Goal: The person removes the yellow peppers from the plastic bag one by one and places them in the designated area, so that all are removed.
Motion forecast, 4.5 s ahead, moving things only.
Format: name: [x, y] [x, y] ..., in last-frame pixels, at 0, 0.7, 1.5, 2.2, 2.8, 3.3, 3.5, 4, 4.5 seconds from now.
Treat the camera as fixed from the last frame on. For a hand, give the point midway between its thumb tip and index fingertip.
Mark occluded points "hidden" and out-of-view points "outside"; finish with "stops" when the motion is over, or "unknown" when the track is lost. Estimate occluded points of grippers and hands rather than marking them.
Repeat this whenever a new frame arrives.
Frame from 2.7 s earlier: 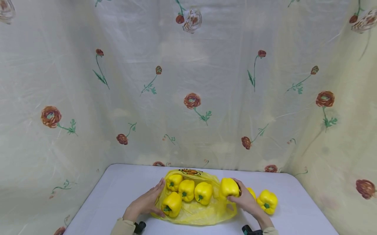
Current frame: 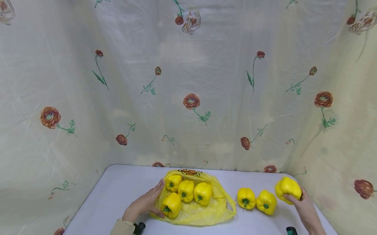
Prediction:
yellow bell pepper: [288, 191] [297, 201] [298, 209] stops
right hand: [285, 182] [293, 192] [297, 200] [296, 202] [294, 202] [292, 200] [296, 199] [302, 198] [304, 198]

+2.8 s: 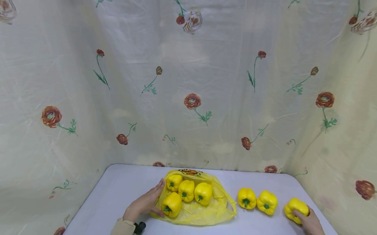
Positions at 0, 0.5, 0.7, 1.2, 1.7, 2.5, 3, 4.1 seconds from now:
right hand: [295, 202] [293, 200] [297, 200] [303, 199] [305, 199] [307, 192] [294, 179] [247, 171]

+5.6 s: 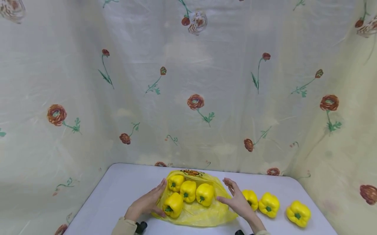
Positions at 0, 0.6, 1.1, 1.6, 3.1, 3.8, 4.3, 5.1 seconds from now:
yellow bell pepper: [205, 195] [205, 195] [205, 195] [205, 194] [205, 192] [206, 190] [216, 189] [246, 196]
right hand: [222, 182] [216, 183] [212, 182] [211, 185] [209, 184] [211, 183] [219, 182] [247, 188]

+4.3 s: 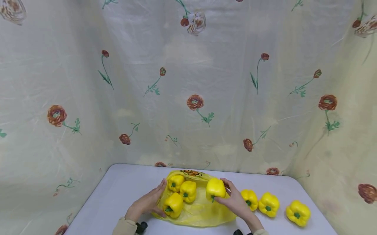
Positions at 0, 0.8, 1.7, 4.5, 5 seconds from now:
yellow bell pepper: [216, 189] [245, 196] [271, 202] hidden hidden
right hand: [219, 182] [247, 188] [273, 193] unknown

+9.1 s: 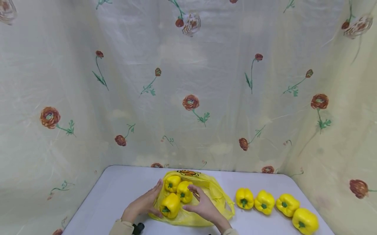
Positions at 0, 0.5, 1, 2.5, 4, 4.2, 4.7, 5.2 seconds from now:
yellow bell pepper: [170, 206] [170, 206] [170, 205] [171, 205] [182, 197] [186, 196] [196, 195] [210, 197]
right hand: [190, 189] [182, 194] [179, 198] [178, 198] [189, 191] [192, 190] [202, 189] [214, 191]

